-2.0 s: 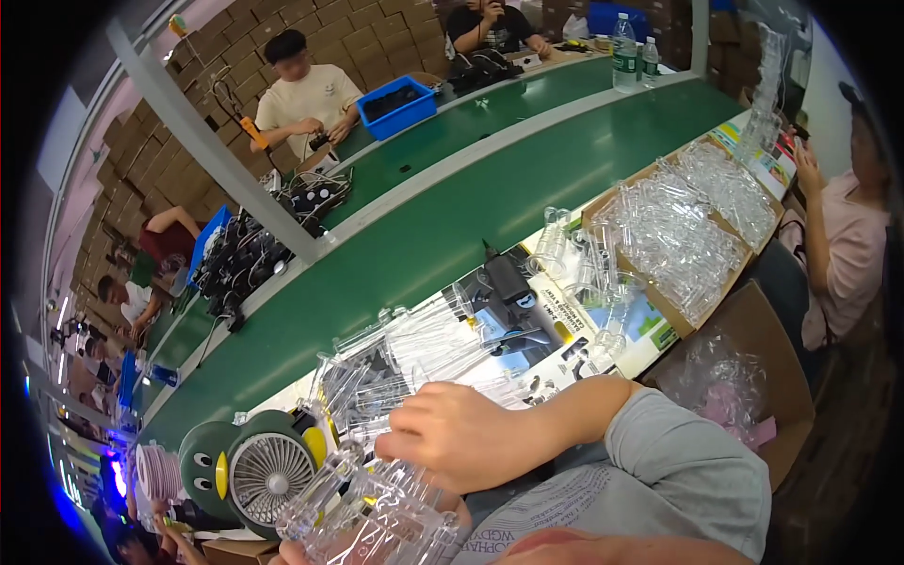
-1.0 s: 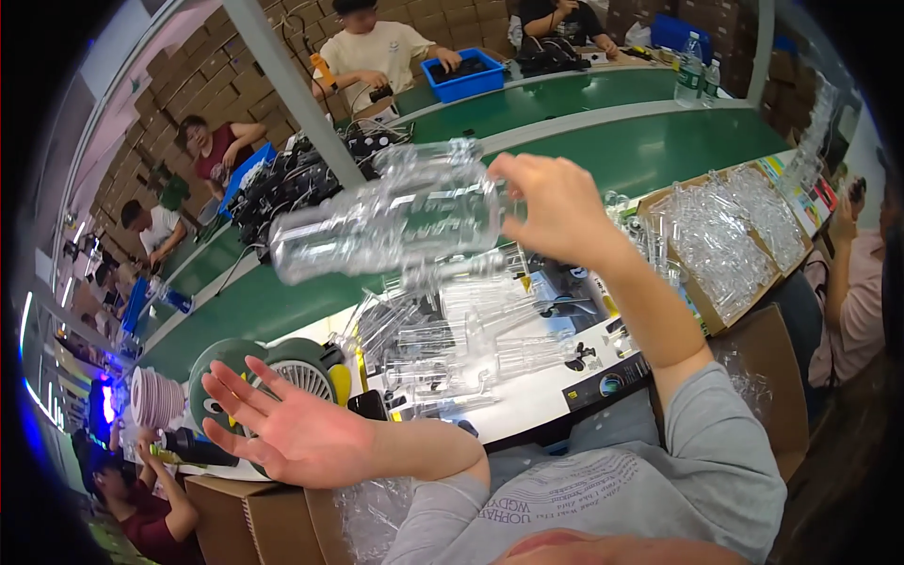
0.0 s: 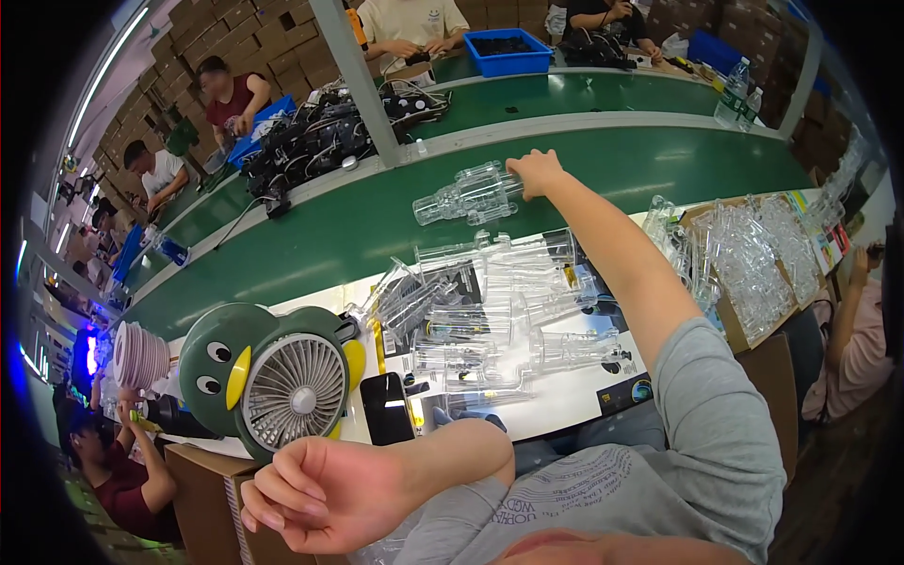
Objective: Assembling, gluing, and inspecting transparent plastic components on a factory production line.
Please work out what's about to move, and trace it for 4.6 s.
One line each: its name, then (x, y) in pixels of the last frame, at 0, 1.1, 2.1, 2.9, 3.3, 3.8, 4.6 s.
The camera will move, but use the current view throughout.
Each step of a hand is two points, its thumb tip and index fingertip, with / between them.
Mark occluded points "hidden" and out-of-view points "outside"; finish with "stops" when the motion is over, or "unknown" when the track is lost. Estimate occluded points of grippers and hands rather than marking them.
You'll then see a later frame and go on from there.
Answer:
clear plastic assembly with side tubes: (469, 195) (504, 196) stops
clear plastic insert with round flange: (565, 350) (598, 334) (323, 408) (391, 269) (450, 233) (499, 220) (521, 231)
black glue bottle: (562, 246) (562, 246) (597, 239) (594, 204) (672, 180) (669, 198) (655, 250)
left hand: (277, 523)/(259, 521) (346, 531)/(293, 494) (343, 512)/(197, 402) (450, 291)/(285, 236) (496, 259)/(420, 192) (540, 248)/(490, 183) (561, 244)/(507, 195)
right hand: (532, 200)/(513, 173) (624, 375)/(616, 332) (612, 228)/(600, 222) (602, 229)/(595, 191) (692, 175)/(682, 139) (710, 185)/(687, 152) (702, 249)/(691, 197)

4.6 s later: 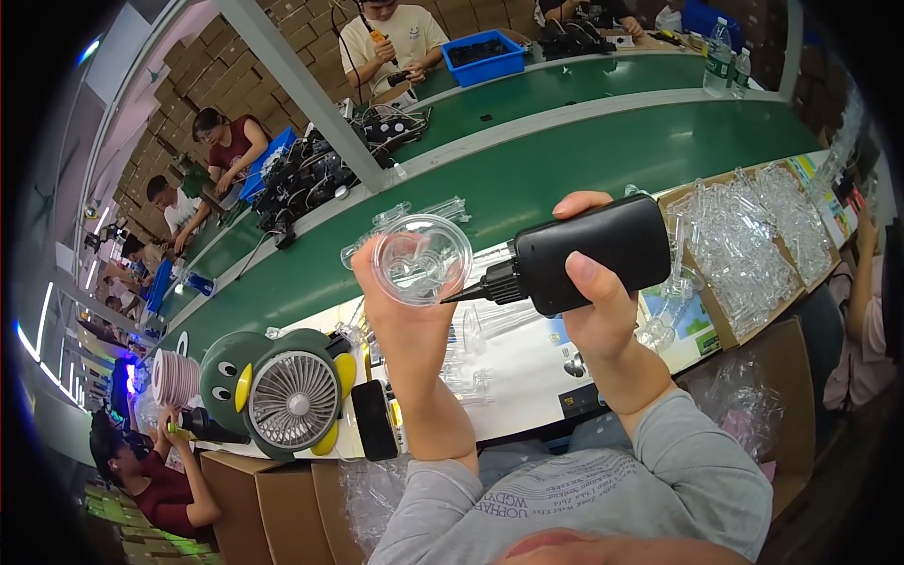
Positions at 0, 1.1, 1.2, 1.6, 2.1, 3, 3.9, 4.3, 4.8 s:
clear plastic insert with round flange: (421, 261) (415, 275) (414, 276) (414, 285) (403, 297) (410, 294) (416, 290) (416, 296) (410, 299)
black glue bottle: (586, 254) (576, 242) (575, 238) (571, 232) (577, 228) (601, 224) (603, 223) (603, 223) (589, 221)
left hand: (464, 266)/(397, 235) (457, 269)/(385, 243) (455, 268)/(385, 243) (454, 267)/(381, 251) (447, 268)/(371, 268) (452, 280)/(377, 266) (439, 288)/(397, 244) (444, 283)/(401, 251) (437, 292)/(397, 278)
right hand: (569, 263)/(565, 204) (569, 240)/(553, 197) (567, 237)/(551, 197) (565, 229)/(554, 194) (574, 222)/(561, 190) (594, 220)/(579, 181) (590, 219)/(586, 180) (591, 220)/(584, 179) (568, 223)/(563, 184)

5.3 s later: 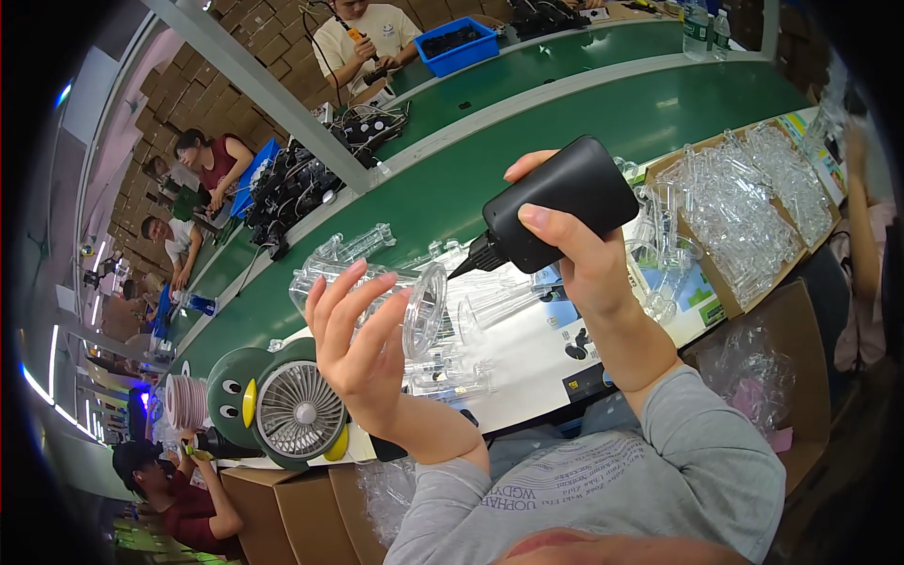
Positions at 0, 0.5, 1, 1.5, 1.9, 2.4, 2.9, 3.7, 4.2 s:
clear plastic insert with round flange: (395, 305) (408, 307) (423, 309) (431, 308) (430, 307) (376, 291) (379, 305) (394, 287) (407, 271)
black glue bottle: (558, 205) (559, 206) (575, 203) (580, 204) (598, 201) (560, 142) (555, 211) (509, 253) (509, 253)
left hand: (400, 305)/(400, 296) (412, 310)/(416, 293) (415, 315)/(425, 292) (420, 316)/(432, 288) (417, 320)/(430, 288) (389, 303)/(355, 267) (389, 316)/(346, 281) (411, 300)/(366, 259) (424, 288)/(382, 248)
right hand: (531, 217)/(526, 171) (522, 226)/(512, 180) (535, 221)/(525, 174) (539, 226)/(528, 179) (560, 218)/(554, 164) (530, 146)/(542, 107) (565, 207)/(547, 205) (533, 239)/(510, 220) (496, 240)/(494, 226)

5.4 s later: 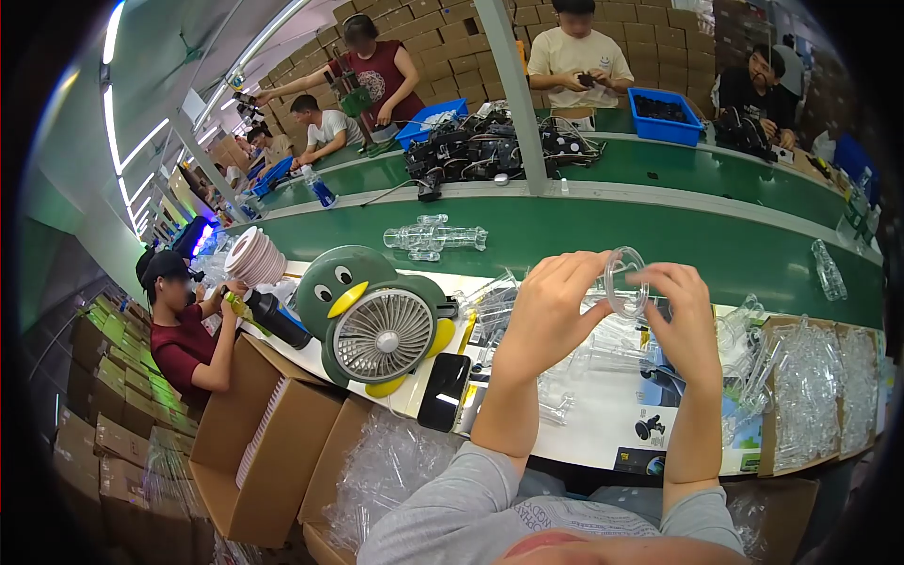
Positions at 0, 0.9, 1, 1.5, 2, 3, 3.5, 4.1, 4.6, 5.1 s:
clear plastic insert with round flange: (616, 282) (676, 284) (683, 287) (722, 288) (738, 306) (619, 309) (713, 159) (833, 254) (828, 267) (815, 262)
clear plastic body with side tubes: (829, 271) (829, 271) (829, 271) (829, 271) (829, 271) (829, 271) (829, 271) (829, 271) (805, 261) (795, 262)
left hand: (612, 305)/(612, 256) (653, 336)/(651, 266) (655, 341)/(652, 267) (619, 304)/(616, 266) (625, 286)/(625, 231) (539, 252)/(553, 240) (480, 253)/(494, 235) (491, 270)/(499, 246) (509, 274)/(495, 252) (507, 283)/(511, 265)
right hand: (642, 309)/(646, 281) (629, 330)/(633, 297) (637, 333)/(639, 289) (664, 316)/(674, 279) (679, 339)/(682, 283) (631, 333)/(643, 286) (696, 171)/(696, 153) (820, 239)/(820, 251) (816, 254)/(814, 263) (810, 246)/(807, 251)

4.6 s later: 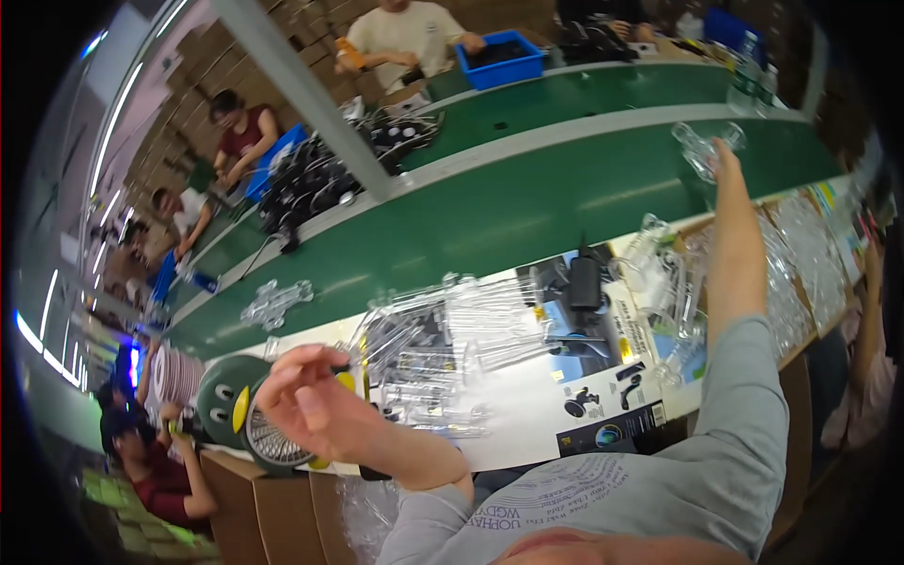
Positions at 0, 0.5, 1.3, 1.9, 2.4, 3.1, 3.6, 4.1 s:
clear plastic insert with round flange: (726, 143) (710, 143) (489, 302) (500, 387) (496, 365) (471, 379) (461, 389) (444, 415)
clear plastic body with side tubes: (698, 151) (686, 157) (394, 251) (349, 328) (329, 357) (344, 369) (341, 374) (337, 450)
left hand: (301, 391)/(288, 364) (307, 398)/(302, 377) (380, 259)/(435, 233) (261, 341)/(282, 303) (235, 394)/(235, 350) (242, 432)/(229, 362) (240, 429)/(231, 363) outside/(213, 488)
right hand: (708, 135)/(709, 144) (698, 130)/(696, 136) (539, 326)/(503, 258) (551, 404)/(508, 344) (526, 394)/(502, 309) (514, 401)/(465, 342) (508, 409)/(454, 352) (474, 412)/(434, 379)

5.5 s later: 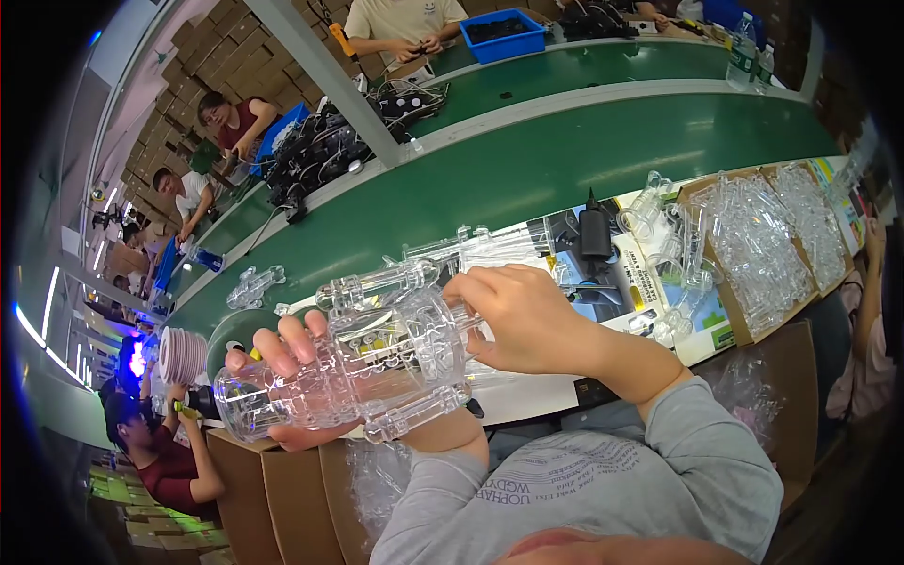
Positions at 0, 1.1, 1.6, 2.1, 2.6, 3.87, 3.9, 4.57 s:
clear plastic insert with round flange: (441, 332) (496, 156) (529, 169) (521, 184) stops
black glue bottle: (595, 230) (595, 230) (595, 230) (595, 230) (595, 230) (575, 198) (575, 191) (640, 165)
clear plastic body with side tubes: (343, 370) (451, 163) (492, 176) (476, 190) stops
clear plastic insert with round flange: hidden (462, 244) (462, 244) (462, 244) (477, 210) (421, 180) (426, 178) (469, 189)
left hand: (273, 456)/(236, 358) (247, 428)/(232, 415) (240, 435)/(228, 425) (252, 380)/(239, 374) (463, 252)/(446, 205) (413, 231)/(355, 214) (414, 229)/(354, 211) (468, 231)/(408, 190)
right hand: (474, 328)/(459, 299) (534, 166)/(526, 145) (551, 184)/(538, 158) (533, 238)/(528, 218) (498, 229)/(504, 213) (592, 212)/(562, 187) (589, 206)/(561, 173) (632, 158)/(641, 122)

